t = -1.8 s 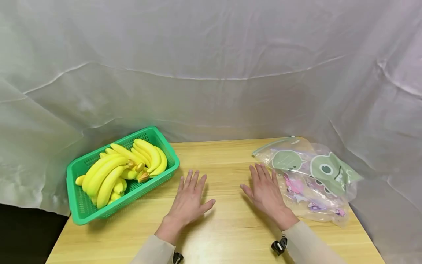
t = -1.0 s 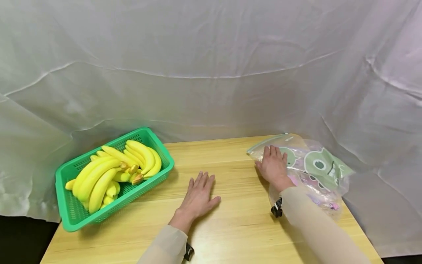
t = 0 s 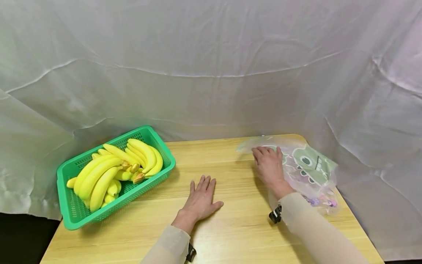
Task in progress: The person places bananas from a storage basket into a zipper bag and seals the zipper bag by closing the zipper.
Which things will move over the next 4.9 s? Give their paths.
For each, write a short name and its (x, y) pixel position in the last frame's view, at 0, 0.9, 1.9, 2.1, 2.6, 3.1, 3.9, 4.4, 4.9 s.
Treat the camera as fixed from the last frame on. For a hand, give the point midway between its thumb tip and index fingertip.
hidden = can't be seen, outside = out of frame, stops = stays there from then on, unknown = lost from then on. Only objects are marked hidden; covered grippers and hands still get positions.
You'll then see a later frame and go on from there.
clear zipper bag with green dinosaur print: (291, 161) (234, 180) (234, 183) (234, 181) (234, 183) (231, 164) (213, 178) (226, 180) (214, 189)
clear zipper bag with purple cartoon print: (309, 191) (277, 183) (282, 180) stops
left hand: (220, 190) (207, 182) (206, 201) (203, 202) (201, 199) (201, 180) (201, 181) (220, 184) (195, 183)
right hand: (255, 152) (220, 209) (235, 193) (221, 195) (213, 199) (215, 173) (246, 170) (249, 165) (247, 169)

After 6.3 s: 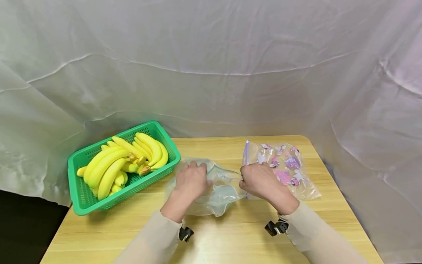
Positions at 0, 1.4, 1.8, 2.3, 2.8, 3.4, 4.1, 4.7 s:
left hand: (208, 178) (200, 195) (199, 175) (205, 177) (204, 174) (204, 175) (199, 173) (146, 157)
right hand: (248, 183) (247, 174) (245, 179) (250, 172) (247, 174) (244, 178) (245, 176) (247, 176)

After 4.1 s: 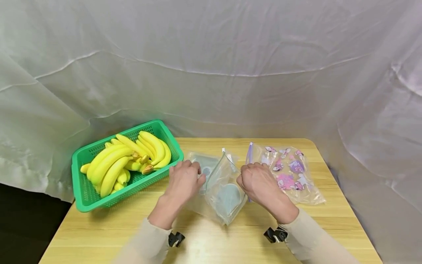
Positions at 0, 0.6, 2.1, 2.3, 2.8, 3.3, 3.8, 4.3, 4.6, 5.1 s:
bunch of yellow bananas: (111, 167) (111, 167) (116, 167) (115, 170) (117, 171) (120, 173) (114, 168) (149, 148) (168, 154) (191, 172)
left hand: (202, 174) (149, 156) (120, 156) (119, 156) (119, 163) (122, 167) (117, 161) (149, 152) (171, 158) (190, 179)

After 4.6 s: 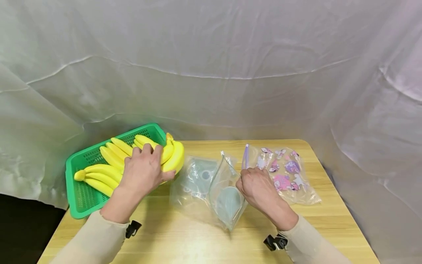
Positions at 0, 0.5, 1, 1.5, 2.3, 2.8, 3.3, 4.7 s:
clear zipper bag with green dinosaur print: (210, 191) (217, 190) (211, 181) (205, 181) (204, 180) (205, 181) (207, 176) (216, 180)
bunch of yellow bananas: (165, 158) (189, 178) (220, 207) (213, 198) (211, 196) (212, 200) (218, 188) (219, 190)
left hand: (168, 162) (188, 183) (218, 214) (215, 195) (217, 187) (218, 182) (221, 181) (209, 172)
right hand: (247, 183) (246, 182) (244, 183) (240, 188) (233, 197) (232, 189) (230, 190) (239, 184)

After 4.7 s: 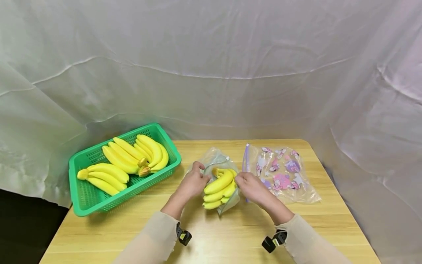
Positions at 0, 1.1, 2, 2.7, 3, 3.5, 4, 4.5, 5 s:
clear zipper bag with green dinosaur print: (216, 179) (224, 169) (225, 177) (214, 179) (220, 190) (218, 180) (214, 181) (215, 179) (222, 177)
bunch of yellow bananas: (220, 188) (229, 180) (226, 186) (229, 190) (232, 204) (217, 187) (215, 187) (214, 184) (224, 182)
left hand: (209, 171) (225, 183) (213, 175) (225, 182) (232, 198) (208, 179) (197, 173) (199, 152) (196, 146)
right hand: (239, 182) (233, 191) (241, 183) (242, 174) (239, 175) (245, 170) (236, 157) (241, 161) (238, 145)

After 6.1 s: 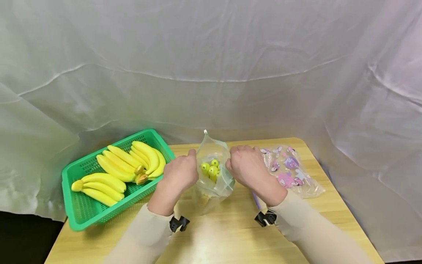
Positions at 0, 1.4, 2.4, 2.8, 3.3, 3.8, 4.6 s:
clear zipper bag with green dinosaur print: (214, 175) (220, 175) (223, 174) (221, 177) stops
bunch of yellow bananas: (210, 177) (221, 177) stops
left hand: (195, 160) (200, 159) (222, 194) (202, 164) (194, 165) (199, 164) (135, 166)
right hand: (237, 161) (243, 159) (249, 157) (243, 163) (240, 165) (241, 166) (244, 167)

